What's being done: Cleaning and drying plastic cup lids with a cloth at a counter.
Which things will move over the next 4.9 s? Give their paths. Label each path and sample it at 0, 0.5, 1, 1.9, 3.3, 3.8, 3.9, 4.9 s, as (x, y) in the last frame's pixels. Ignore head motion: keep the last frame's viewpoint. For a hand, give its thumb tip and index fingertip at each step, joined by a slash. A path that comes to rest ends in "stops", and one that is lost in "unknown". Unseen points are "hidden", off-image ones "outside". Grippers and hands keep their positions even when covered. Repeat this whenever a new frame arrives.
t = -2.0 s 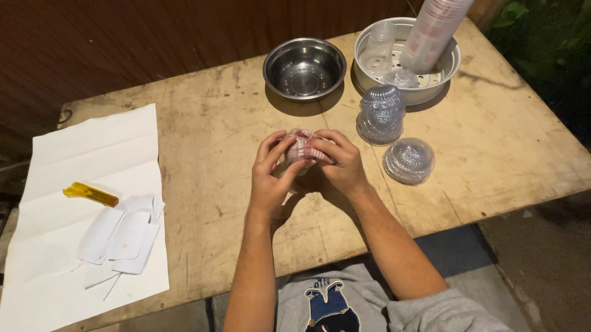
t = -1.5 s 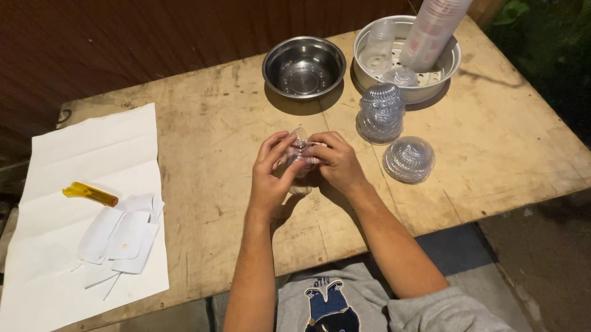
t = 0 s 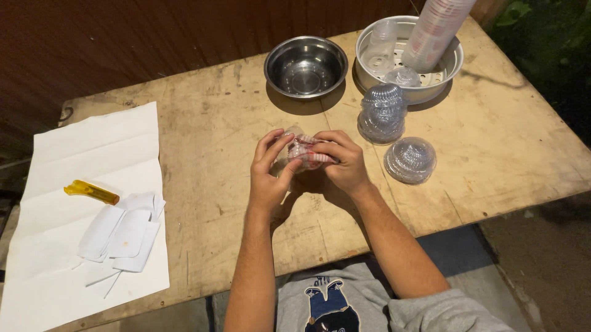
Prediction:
red and white checked cloth: (308, 151) (301, 155) (311, 146) (308, 150) (316, 136) (321, 131) (315, 129) (134, 196)
clear plastic dome lid: (288, 152) (291, 153) (295, 155) (287, 152) (288, 154) (280, 150) (277, 151) (108, 232)
left hand: (302, 160)/(291, 134) (306, 163)/(296, 136) (307, 164)/(299, 137) (300, 158)/(291, 134) (305, 162)/(292, 135) (295, 159)/(284, 132) (293, 160)/(283, 134) (135, 233)/(92, 216)
right hand: (318, 152)/(311, 151) (314, 156)/(303, 154) (322, 146)/(310, 144) (312, 150)/(309, 148) (326, 136)/(320, 129) (326, 130)/(326, 124) (319, 131)/(320, 125) (152, 193)/(129, 193)

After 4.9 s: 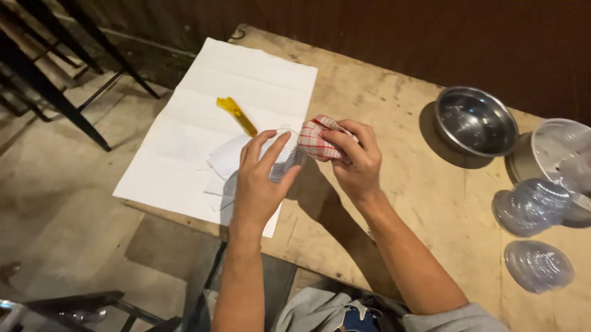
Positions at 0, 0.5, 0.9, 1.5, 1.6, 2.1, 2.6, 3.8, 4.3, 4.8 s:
red and white checked cloth: (319, 137) (323, 125) (330, 136) (345, 132) (350, 128) (340, 145) (333, 155) (350, 138) (336, 155) (339, 149)
clear plastic dome lid: (285, 153) (295, 156) (311, 153) (313, 148) (314, 148) (322, 144) (323, 142) (323, 143) (329, 143) (329, 142)
left hand: (298, 167)/(289, 133) (308, 169)/(293, 122) (315, 163)/(311, 120) (311, 168)/(317, 122) (311, 169)/(317, 122) (312, 159)/(326, 117) (306, 152)/(325, 117) (328, 163)/(324, 116) (318, 153)/(332, 118) (318, 157)/(332, 119)
right hand: (328, 142)/(325, 133) (336, 130)/(327, 120) (340, 144)/(330, 136) (361, 134)/(342, 137) (363, 130)/(347, 134) (348, 146)/(337, 150) (349, 161)/(333, 158) (367, 137)/(351, 139) (352, 159)/(332, 155) (354, 147)/(333, 148)

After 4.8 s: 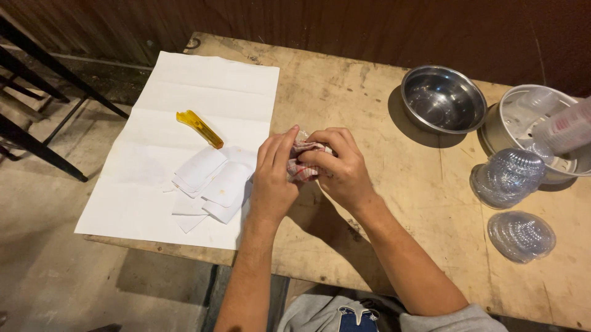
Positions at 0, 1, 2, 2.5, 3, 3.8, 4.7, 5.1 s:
red and white checked cloth: (307, 159) (318, 143) (342, 160) (424, 180) (416, 201) (418, 200) (427, 184) (441, 134)
clear plastic dome lid: (297, 151) (293, 153) (318, 152) (397, 169) (399, 202) (399, 203) (395, 194) (393, 190)
left hand: (289, 167)/(296, 128) (302, 171)/(286, 129) (321, 176)/(332, 139) (402, 194)/(422, 156) (405, 218)/(419, 184) (408, 221)/(419, 190) (413, 189)/(427, 168) (427, 141)/(436, 111)
right hand: (322, 154)/(299, 159) (335, 140)/(318, 146) (359, 157)/(342, 161) (442, 181)/(435, 181) (431, 210)/(429, 198) (430, 207)/(431, 197) (428, 194)/(436, 175) (453, 142)/(452, 128)

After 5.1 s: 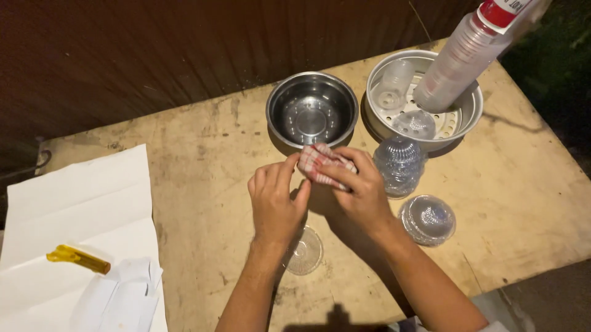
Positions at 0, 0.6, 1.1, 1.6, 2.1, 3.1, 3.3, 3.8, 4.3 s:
red and white checked cloth: (323, 165) (311, 120) (309, 114) (320, 118) stops
clear plastic dome lid: (302, 250) (302, 250) (302, 250) (302, 250) (302, 250) (311, 259) (313, 256) (353, 220) (415, 166)
left hand: (310, 183)/(299, 156) (301, 174)/(285, 139) (303, 174)/(287, 139) (304, 179)/(286, 143) (305, 218)/(286, 178) (319, 281)/(306, 240) (322, 278)/(308, 238) (356, 240)/(351, 198) (409, 188)/(412, 144)
right hand: (332, 176)/(320, 170) (320, 133)/(322, 109) (320, 138)/(323, 116) (317, 146)/(318, 123) (316, 198)/(312, 174) (317, 276)/(310, 245) (320, 273)/(311, 243) (360, 236)/(357, 206) (422, 180)/(424, 149)

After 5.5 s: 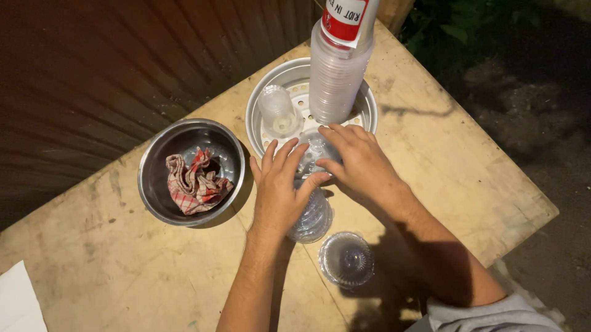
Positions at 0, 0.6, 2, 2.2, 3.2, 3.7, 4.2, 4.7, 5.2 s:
clear plastic dome lid: (347, 258) (347, 258) (347, 258) (347, 258) (347, 258) (350, 271) (346, 277) (275, 299) (207, 328)
left hand: (330, 176)/(307, 146) (329, 187)/(306, 153) outside/(232, 311) outside/(236, 311) (359, 312)/(334, 271) (357, 300)/(337, 264) (353, 309)/(330, 273) outside/(251, 305) outside
right hand: (321, 162)/(320, 130) (318, 168)/(316, 137) outside/(246, 314) outside/(252, 312) (363, 302)/(366, 273) (365, 302)/(369, 273) (358, 312)/(362, 283) outside/(278, 313) outside

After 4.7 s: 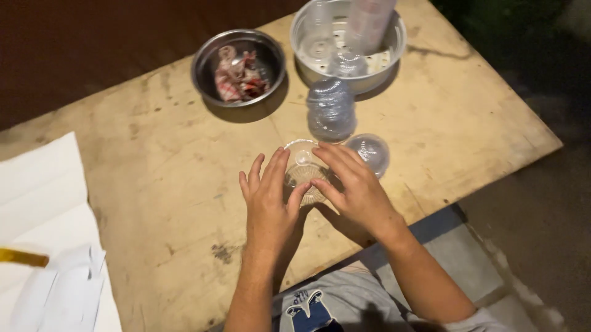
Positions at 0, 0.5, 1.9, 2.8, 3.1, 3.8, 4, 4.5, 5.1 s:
red and white checked cloth: (239, 75) (239, 75) (239, 75) (239, 75) (239, 75) (229, 76) (231, 82) (229, 81) (211, 64)
clear plastic dome lid: (303, 166) (232, 194) (235, 199) (228, 199) stops
left hand: (311, 185)/(288, 152) (241, 211)/(214, 184) (242, 216)/(211, 188) (229, 188)/(194, 157) (220, 142)/(196, 114) (215, 90)/(206, 84) (218, 93)/(208, 85) (219, 92)/(210, 85) (211, 95)/(193, 71)
right hand: (312, 180)/(313, 149) (238, 208)/(229, 179) (245, 214)/(234, 185) (238, 186)/(228, 152) (227, 127)/(219, 93) (229, 106)/(220, 76) (236, 102)/(228, 86) (236, 96)/(227, 84) (221, 85)/(207, 66)

